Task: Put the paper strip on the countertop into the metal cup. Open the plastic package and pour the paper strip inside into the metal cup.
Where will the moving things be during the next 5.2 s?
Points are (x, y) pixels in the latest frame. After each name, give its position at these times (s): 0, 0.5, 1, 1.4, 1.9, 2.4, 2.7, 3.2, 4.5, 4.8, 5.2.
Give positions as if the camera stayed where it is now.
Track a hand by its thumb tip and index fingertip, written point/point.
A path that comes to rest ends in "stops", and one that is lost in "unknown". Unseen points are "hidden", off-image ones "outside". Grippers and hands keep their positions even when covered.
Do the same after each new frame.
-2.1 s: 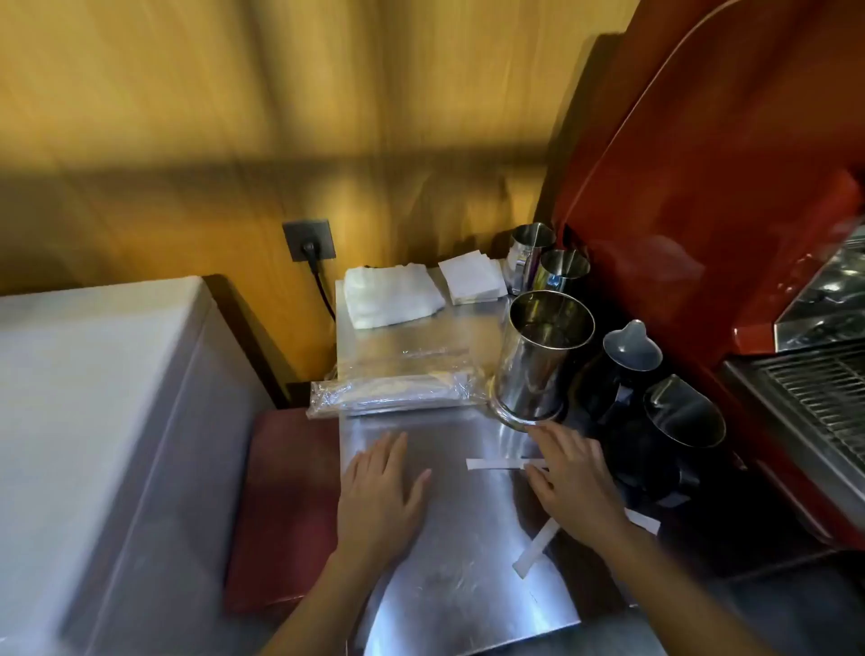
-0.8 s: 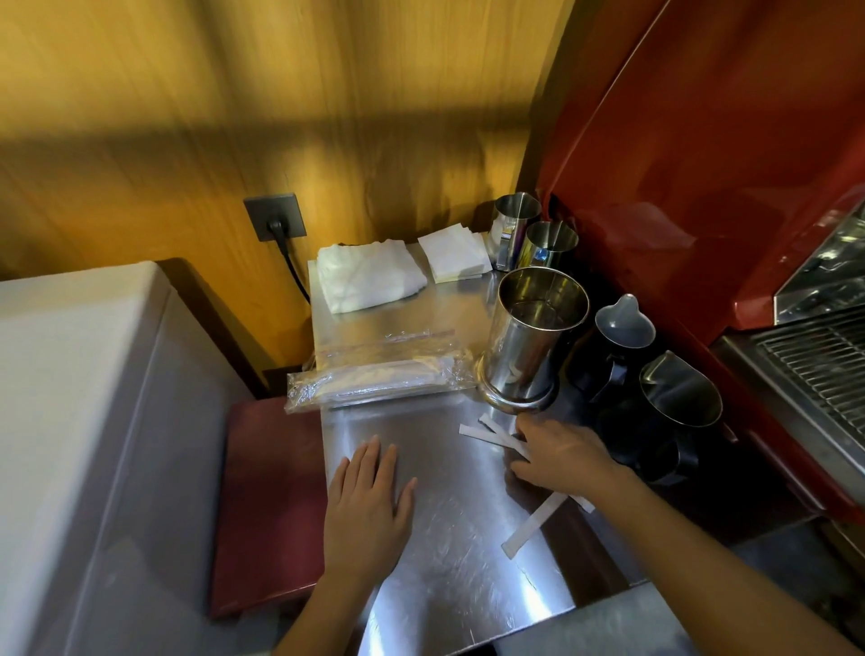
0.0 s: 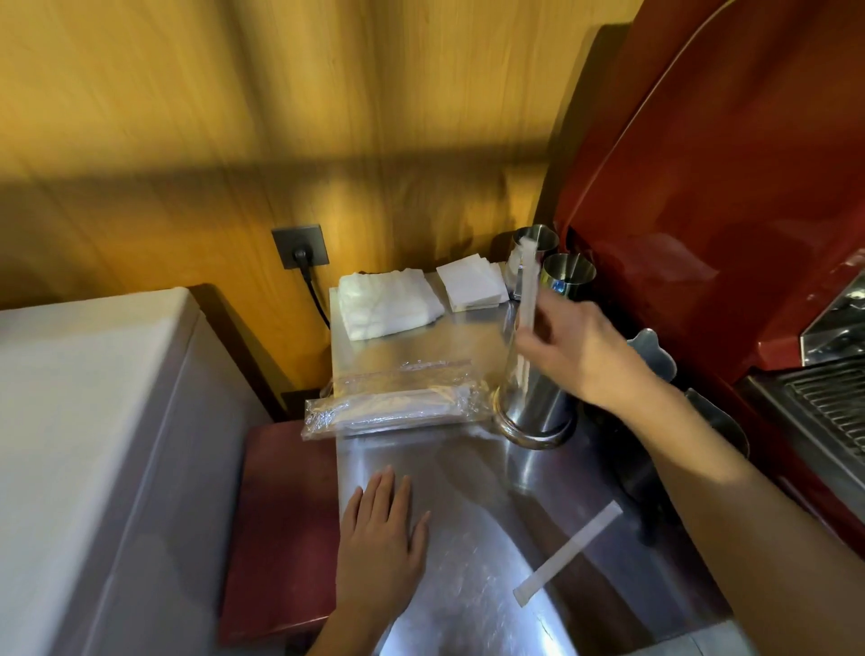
pair of white paper strips: (527, 308) (539, 311) (529, 332) stops
white paper strip: (569, 552) (569, 552) (569, 552) (553, 552) (532, 546) (523, 527) (534, 382) (568, 340) hidden hidden hidden
bundle of white paper strips: (396, 410) (396, 410) (396, 410) (396, 410) (396, 410) (396, 410) (396, 410) (396, 410) (405, 415) (399, 431) (409, 457)
left hand: (422, 521)/(406, 499) (419, 503)/(404, 503) (420, 516)/(403, 495) (421, 515)/(403, 493) (420, 516)/(402, 489) (419, 516)/(403, 493) (419, 517)/(403, 494) (420, 517)/(405, 497) (396, 426)/(389, 400) (404, 457)/(394, 436) (393, 464)/(396, 431)
right hand: (514, 329)/(513, 320) (542, 329)/(549, 329) (520, 429)/(521, 423) (565, 549)/(541, 517) (542, 541)/(537, 520) (535, 534)/(532, 516) (529, 394)/(539, 389) (569, 353)/(576, 348) (423, 421)/(418, 402) (404, 449)/(415, 421) (428, 460)/(417, 435)

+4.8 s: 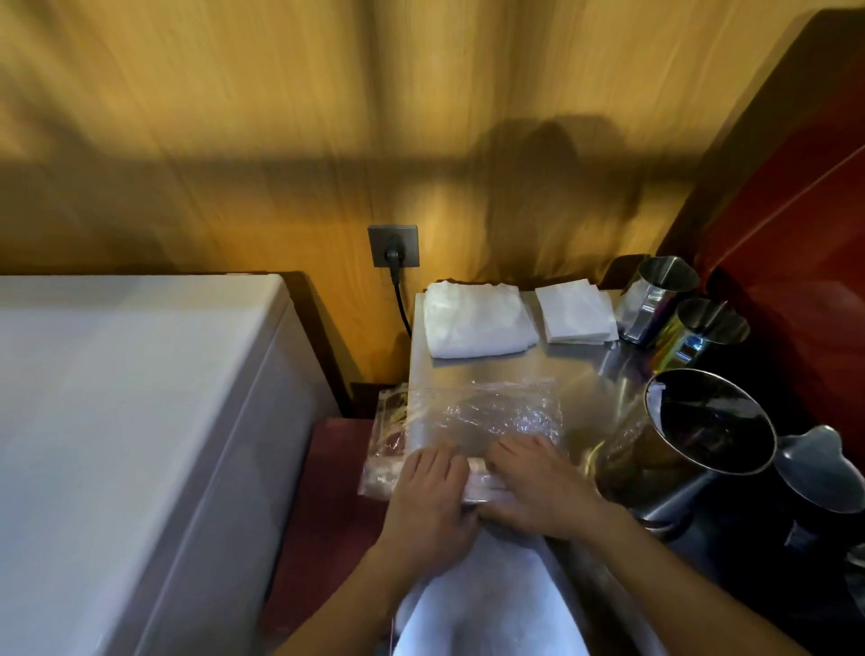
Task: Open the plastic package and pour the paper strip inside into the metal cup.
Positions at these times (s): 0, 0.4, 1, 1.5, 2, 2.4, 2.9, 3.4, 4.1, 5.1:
clear plastic package: (466, 440) (473, 451) (471, 485) (466, 481) (466, 493) (466, 491) (445, 440) (440, 450) (452, 344) (531, 356)
bundle of white paper strips: (473, 480) (481, 513) (478, 551) (478, 555) (482, 579) (483, 581) (525, 574) (493, 575) (504, 485) (637, 456)
left hand: (474, 509)/(466, 481) (461, 514)/(469, 475) (463, 566)/(466, 537) (466, 581)/(469, 557) (494, 600)/(475, 589) (497, 600)/(490, 537) (524, 584)/(527, 558) (612, 375)/(601, 342) (508, 271)/(528, 237) (456, 225)/(479, 235)
right hand: (477, 503)/(492, 470) (502, 520)/(492, 487) (497, 553)/(499, 520) (493, 577)/(495, 541) (510, 473)/(550, 436) (515, 463)/(525, 460) (505, 395)/(512, 406) (522, 383)/(506, 366) (543, 391)/(549, 399) (707, 337)/(708, 339)

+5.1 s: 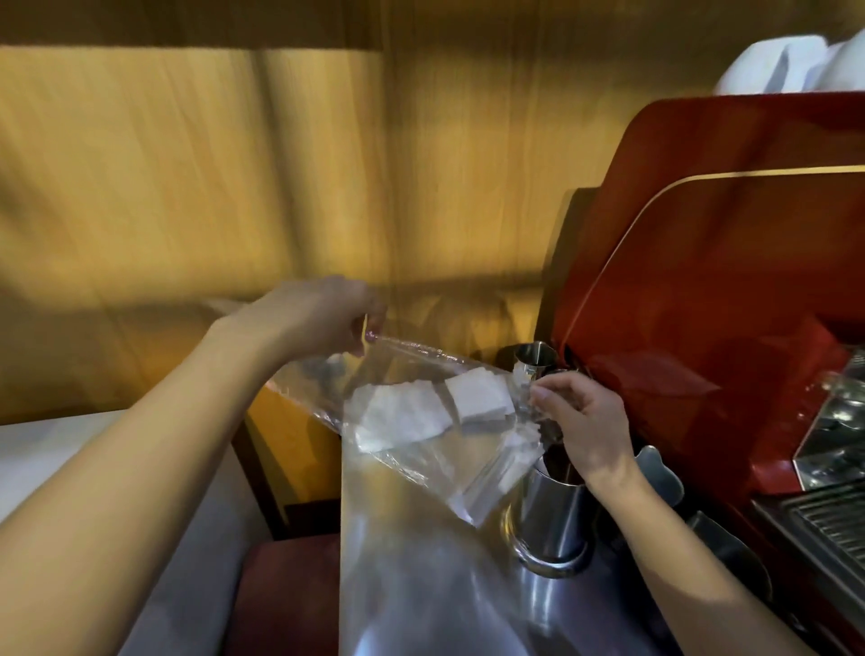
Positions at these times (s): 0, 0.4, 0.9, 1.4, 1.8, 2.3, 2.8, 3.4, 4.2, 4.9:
clear plastic package: (419, 417) (410, 471) (410, 458) (398, 441) (391, 448) (378, 452) (369, 483) (362, 482) (354, 500) (347, 450)
bundle of white paper strips: (497, 473) (517, 510) (503, 492) (451, 476) (439, 491) (434, 505) (430, 527) (419, 522) (403, 535) (404, 501)
left hand: (357, 334)/(372, 338) (381, 415)/(384, 412) (342, 405)/(348, 410) (313, 392)/(320, 395) (310, 395)/(320, 400) (297, 412)/(305, 414) (373, 423)/(374, 435) (384, 412)/(387, 419) (385, 434)/(387, 444) (357, 367)/(361, 365)
right hand: (532, 386)/(527, 387) (506, 412)/(503, 410) (538, 396)/(534, 404) (505, 368)/(505, 374) (497, 367)/(499, 372) (472, 370)/(477, 377) (479, 427)/(480, 418) (461, 449)/(470, 463) (430, 509)/(420, 503) (471, 436)/(463, 439)

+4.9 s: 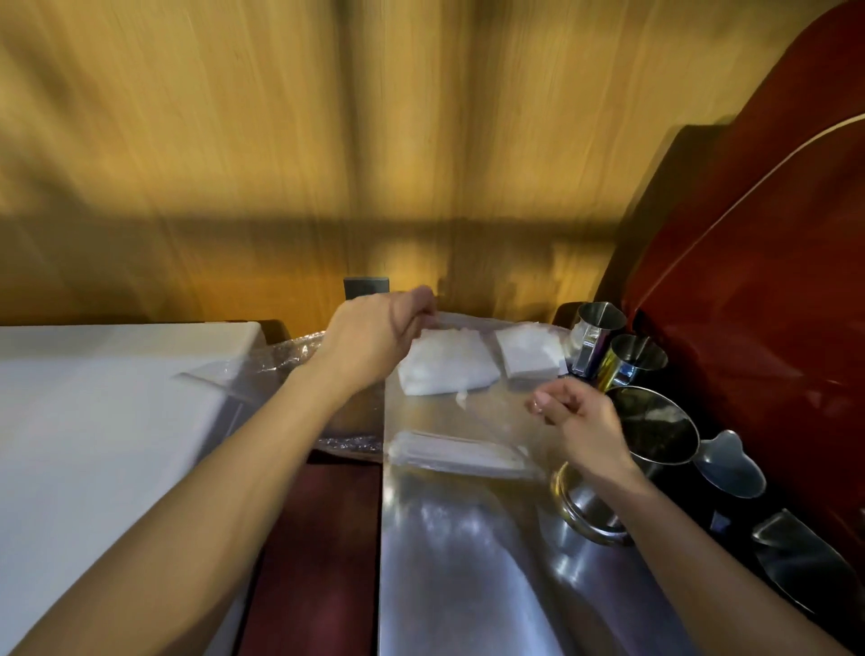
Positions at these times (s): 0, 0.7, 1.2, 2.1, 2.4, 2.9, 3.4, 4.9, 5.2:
clear plastic package: (406, 395) (474, 285) (694, 219) outside outside outside outside outside outside
bundle of white paper strips: (462, 454) (495, 394) (688, 375) outside outside outside outside outside outside
left hand: (426, 309)/(428, 307) (545, 166)/(547, 172) (811, 33)/(797, 44) outside outside outside outside outside outside
right hand: (535, 397)/(528, 399) (628, 342)/(627, 343) outside outside outside outside outside outside outside

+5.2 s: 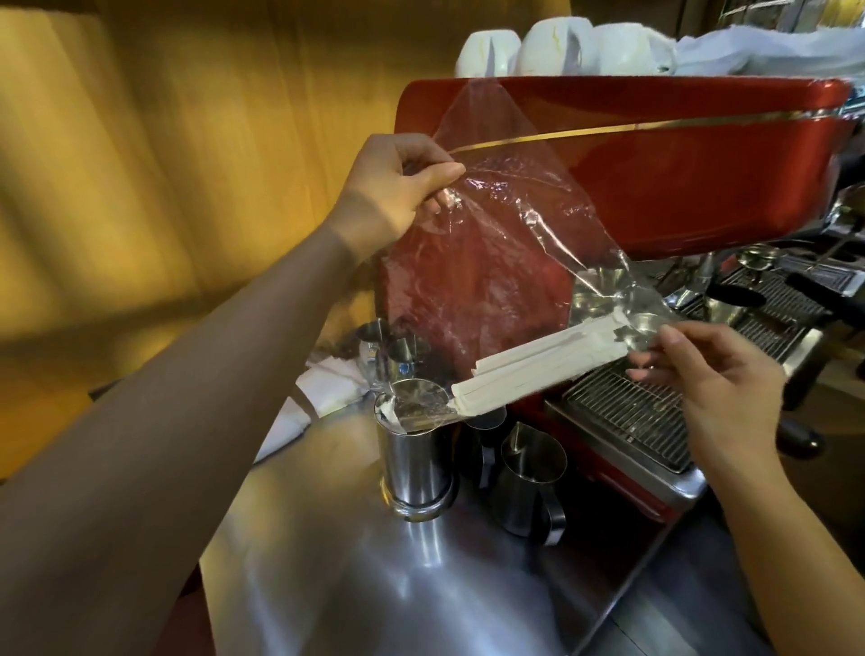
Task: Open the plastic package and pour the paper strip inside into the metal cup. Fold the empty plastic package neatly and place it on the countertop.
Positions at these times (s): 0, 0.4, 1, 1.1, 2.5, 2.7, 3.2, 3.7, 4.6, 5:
clear plastic package: (480, 277) (449, 271) (407, 275) (387, 276) (350, 263) (349, 257) (359, 255) (331, 225) (254, 394) (248, 400)
bundle of white paper strips: (541, 364) (465, 384) (447, 374) (441, 368) (409, 390) (406, 419) stops
left hand: (456, 170)/(459, 179) (399, 179)/(402, 188) (323, 200)/(327, 210) (300, 203)/(305, 211) (283, 339)/(286, 336) (278, 330)/(282, 329) (301, 324)/(304, 323) (252, 297)/(250, 290) (117, 439)/(126, 444) (95, 460)/(119, 458)
right hand: (667, 327)/(660, 323) (621, 299)/(612, 297) (526, 278)/(516, 286) (507, 259)/(497, 269) (442, 260)/(439, 269) (444, 245)/(441, 253) (461, 276)/(455, 280) (451, 250)/(447, 255) (336, 386)/(334, 381) (340, 376)/(331, 371)

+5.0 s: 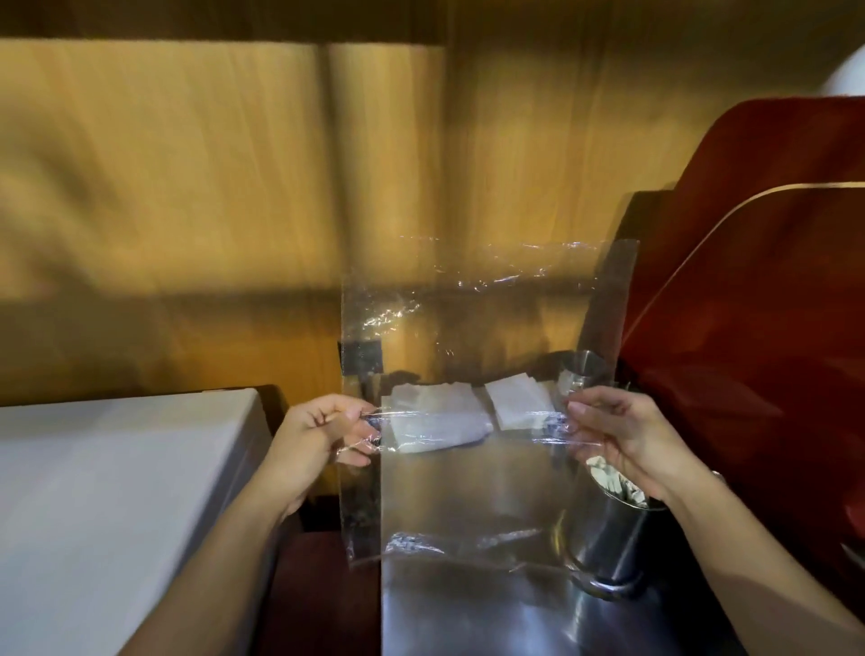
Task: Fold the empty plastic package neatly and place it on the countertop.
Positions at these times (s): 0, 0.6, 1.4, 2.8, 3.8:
clear plastic package: (480, 403) (474, 509) (457, 496) (476, 484) (496, 533)
left hand: (358, 408)/(374, 414) (352, 431)/(360, 433) (418, 411)/(434, 373) (403, 439)/(416, 435) (486, 510)/(486, 501)
right hand: (571, 411)/(561, 402) (588, 454)/(577, 446) (509, 446)/(486, 410) (540, 437)/(526, 429) (507, 460)/(492, 407)

